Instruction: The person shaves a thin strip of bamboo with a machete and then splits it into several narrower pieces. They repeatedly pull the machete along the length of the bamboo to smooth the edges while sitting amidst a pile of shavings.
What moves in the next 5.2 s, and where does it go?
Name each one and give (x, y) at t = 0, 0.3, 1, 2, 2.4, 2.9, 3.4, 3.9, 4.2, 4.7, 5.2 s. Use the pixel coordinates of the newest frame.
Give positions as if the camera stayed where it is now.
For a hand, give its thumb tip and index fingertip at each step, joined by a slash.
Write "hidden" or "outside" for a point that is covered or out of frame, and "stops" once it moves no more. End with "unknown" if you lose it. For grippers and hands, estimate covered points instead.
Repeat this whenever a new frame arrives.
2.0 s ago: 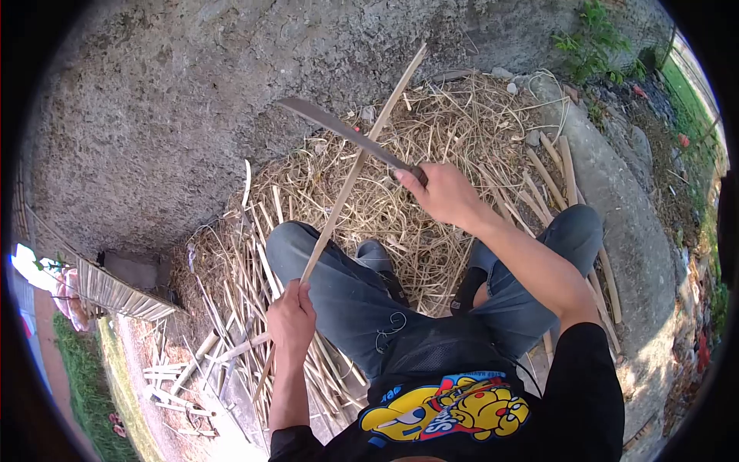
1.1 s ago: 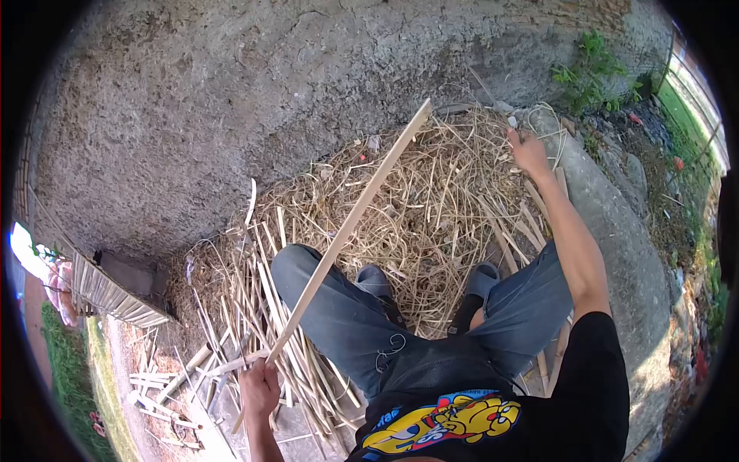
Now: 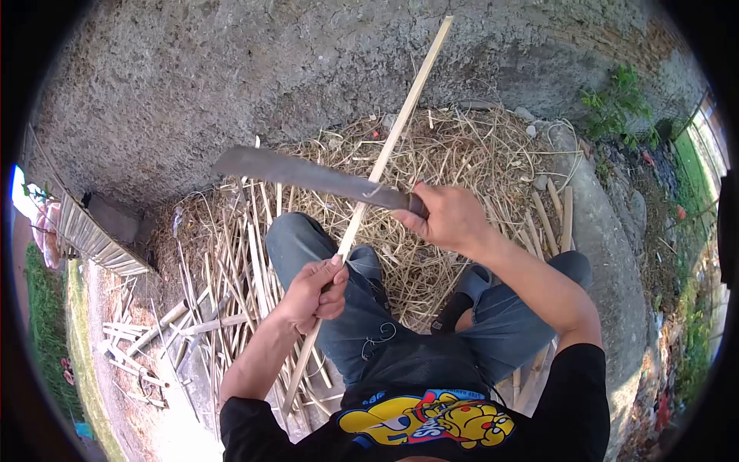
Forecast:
machete with wooden handle: (335, 182) (388, 149) (434, 143) (368, 100) (400, 153) (481, 209) (488, 203) (391, 219) (361, 258) (384, 222) (435, 160)
long thin bamboo strip: (360, 210) (369, 241) (353, 206) (301, 228) (324, 237) (264, 267) (317, 261) (391, 261) (389, 258) (379, 276) (372, 291)
left hand: (335, 251)/(336, 278) (341, 279)/(338, 304) (306, 289)/(309, 314) (289, 332)/(302, 348) (302, 335)/(312, 348) (277, 347)/(296, 357) (308, 340)/(323, 350) (360, 300)/(362, 318) (364, 296)/(364, 315) (347, 321)/(347, 341) (327, 343)/(326, 361)
right hand: (395, 213)/(425, 200) (428, 176)/(454, 178) (461, 168)/(480, 190) (421, 188)/(415, 233) (453, 219)/(452, 248) (492, 252)/(483, 272) (488, 253)/(481, 271) (420, 257)/(440, 263) (400, 280)/(421, 267) (419, 244)/(440, 235) (451, 193)/(469, 195)

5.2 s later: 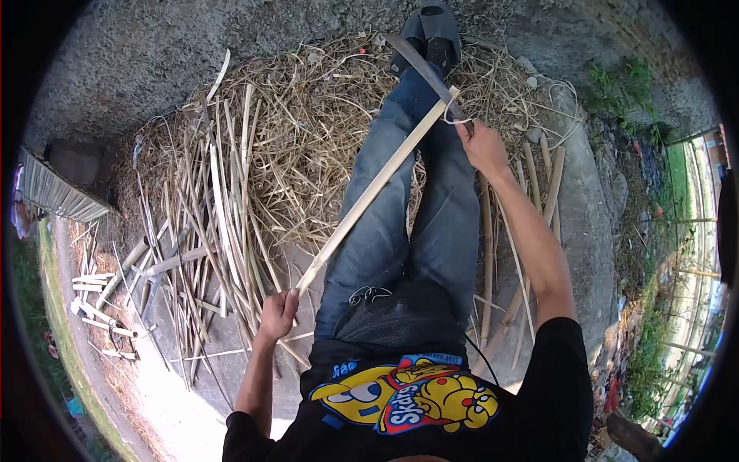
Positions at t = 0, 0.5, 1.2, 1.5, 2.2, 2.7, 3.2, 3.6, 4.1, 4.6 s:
machete with wooden handle: (436, 84) (506, 84) (361, 167) (488, 79) (473, 121) (464, 130) (460, 137) (460, 134) (479, 130) (484, 134)
long thin bamboo strip: (346, 224) (330, 224) (344, 203) (333, 217) (354, 190) (353, 193) (336, 208) (330, 209) (345, 197) (349, 194)
left hand: (294, 285)/(293, 305) (272, 304)/(272, 321) (292, 272)/(286, 286) (285, 291)/(280, 305) (308, 240)/(302, 264) (309, 241)/(298, 260) (272, 284)/(258, 277) (257, 292)/(244, 302) (270, 272)/(256, 284) (274, 266)/(260, 277)
right hand: (451, 123)/(469, 130) (506, 99)/(511, 120) (409, 183)/(432, 173) (500, 107)/(508, 122) (474, 173)/(474, 172) (467, 175)/(469, 175) (464, 181)/(467, 180) (465, 173)/(466, 179) (479, 165)/(483, 173) (479, 168)/(486, 175)

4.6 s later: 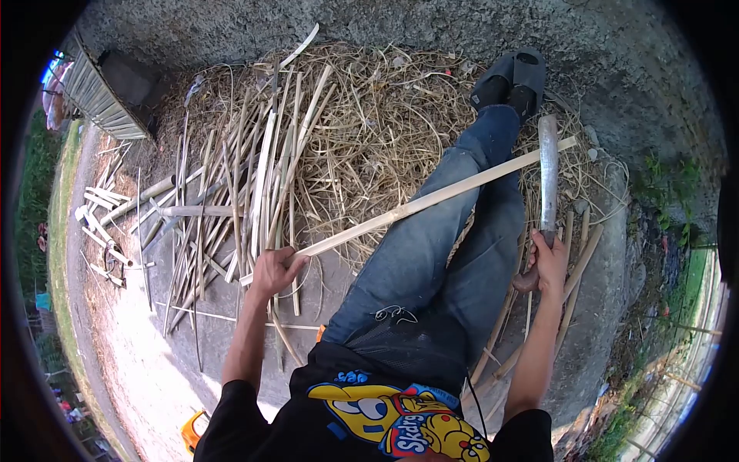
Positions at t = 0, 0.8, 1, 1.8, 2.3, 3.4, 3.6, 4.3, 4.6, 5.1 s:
machete with wooden handle: (548, 196) (553, 179) (526, 176) (554, 184) (523, 182) (517, 168) (545, 157) (530, 141) (505, 150) (535, 132)
long thin bamboo strip: (404, 210) (413, 200) (421, 200) (412, 207) (425, 201) (468, 179) (478, 181) stops
left hand: (307, 255)/(287, 261) (315, 249)/(296, 259) (323, 242)/(304, 251) (322, 241)/(299, 248) (333, 241)/(311, 249) (380, 217)/(350, 231) (391, 216)/(359, 232) (384, 221)/(353, 240) (374, 224)/(347, 246) (375, 227)/(349, 258)
right hand: (534, 227)/(536, 236) (546, 204)/(542, 216) (520, 203)/(518, 217) (548, 201)/(542, 216) (516, 207)/(515, 220) (516, 201)/(512, 217) (538, 189)/(528, 201) (525, 185)/(522, 202) (510, 197)/(507, 213) (529, 171)/(522, 187)

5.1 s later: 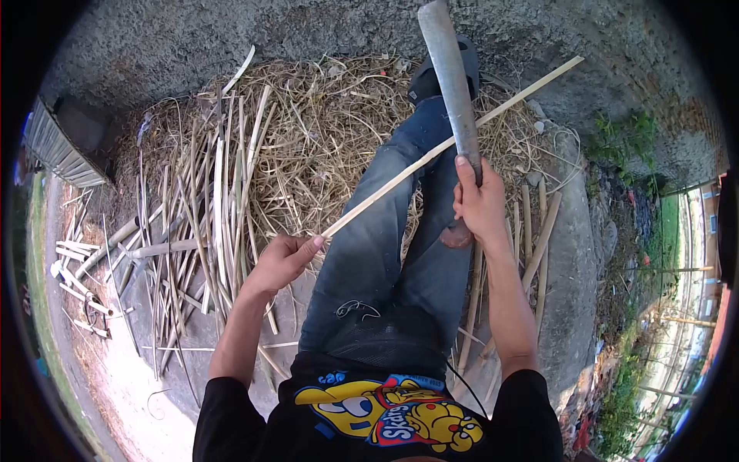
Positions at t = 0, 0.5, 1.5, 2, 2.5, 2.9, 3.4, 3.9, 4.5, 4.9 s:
machete with wooden handle: (460, 115) (421, 138) (402, 155) (320, 210) (308, 232) (299, 235) (265, 284) (482, 86) (508, 94) (501, 104)
long thin bamboo strip: (413, 167) (414, 163) (419, 174) (421, 161) (411, 152) (385, 144) (360, 140) (394, 131) (421, 151) (419, 153)
left hand: (322, 233)/(305, 267) (330, 225)/(319, 259) (353, 234)/(348, 264) (373, 202)/(372, 239) (383, 168)/(406, 195) (370, 147)/(390, 169) (348, 143)/(368, 162) (309, 225)/(306, 233) (303, 228)/(298, 220) (299, 230)/(297, 222)
right hand: (458, 153)/(455, 170) (424, 183)/(429, 198) (413, 209)/(410, 216) (369, 278)/(382, 272) (367, 293)/(380, 283) (359, 297)/(373, 284) (340, 342)/(351, 321) (484, 142)/(486, 161) (503, 130)/(498, 148) (497, 141)/(492, 159)

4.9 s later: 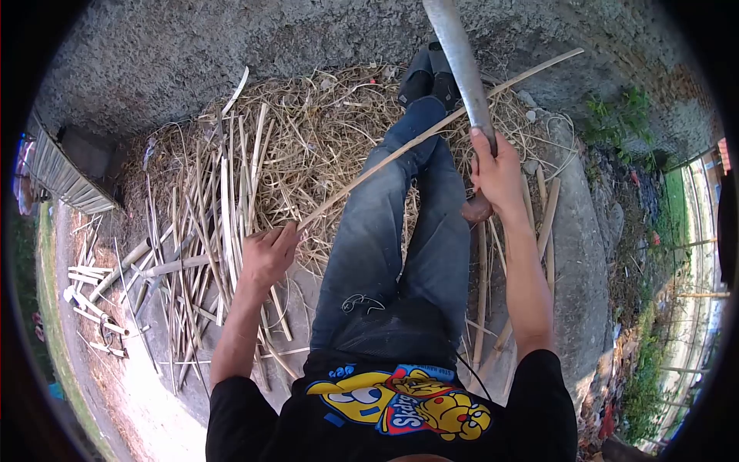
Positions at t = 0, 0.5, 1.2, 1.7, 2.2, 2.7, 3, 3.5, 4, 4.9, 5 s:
machete with wooden handle: (472, 92) (483, 83) (360, 137) (473, 85) (493, 76) (546, 110) (510, 86) (394, 108) (353, 201) (366, 211) (395, 161)
long thin bamboo strip: (404, 149) (406, 130) (385, 111) (438, 125) (453, 134) (502, 141) (476, 120) (412, 99) (367, 199) (369, 202) (355, 216)
left hand: (300, 230)/(297, 222) (304, 216)/(301, 207) (328, 195)/(326, 202) (382, 202)/(386, 206) (351, 175)/(361, 180) (280, 347)/(290, 354) (229, 281)/(228, 279) (359, 206)/(360, 200) (318, 270)/(319, 280) (304, 288)/(301, 292) (291, 300)/(288, 304)
right hand: (472, 127)/(472, 146) (473, 120)/(471, 138) (386, 204)/(394, 214) (424, 143)/(443, 136) (432, 150)/(456, 141) (491, 146)/(512, 146) (454, 140)/(477, 133) (363, 184)/(384, 170) (398, 225)/(406, 209) (394, 226)/(414, 214) (422, 184)/(441, 182)

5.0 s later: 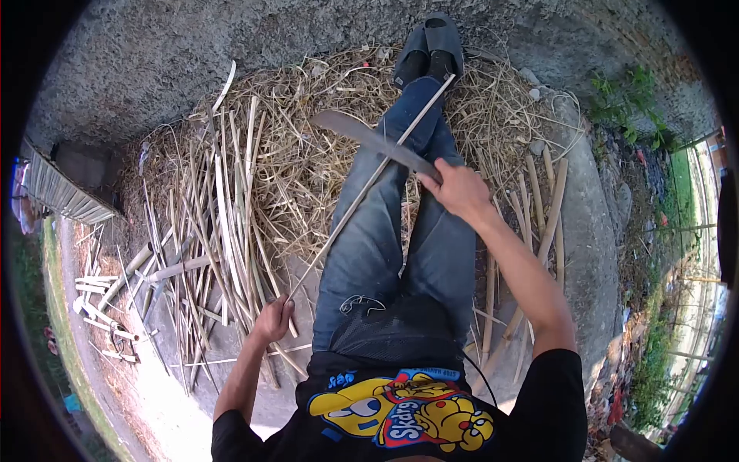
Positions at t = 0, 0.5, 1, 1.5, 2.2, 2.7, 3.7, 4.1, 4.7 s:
machete with wooden handle: (390, 149) (404, 135) (444, 125) (395, 130) (361, 187) (535, 114) (458, 136) (434, 141) (439, 140)
long thin bamboo strip: (352, 209) (341, 217) (346, 217) (347, 220) (356, 232) (344, 234) (356, 213) (360, 201) (374, 190)
left hand: (290, 301)/(288, 305) (274, 314)/(272, 315) (289, 292)/(284, 295) (301, 287)/(295, 302) (289, 307)/(283, 318) (281, 311)/(281, 329) (277, 275)/(272, 292) (280, 258)/(271, 274) (303, 248)/(289, 266)
right hand: (421, 173)/(442, 170) (434, 160)/(455, 159) (464, 160)/(477, 172) (417, 155)/(436, 161) (403, 195)/(423, 183) (540, 134)/(534, 155) (472, 155)/(468, 177) (451, 159)/(450, 182) (449, 159)/(443, 181)

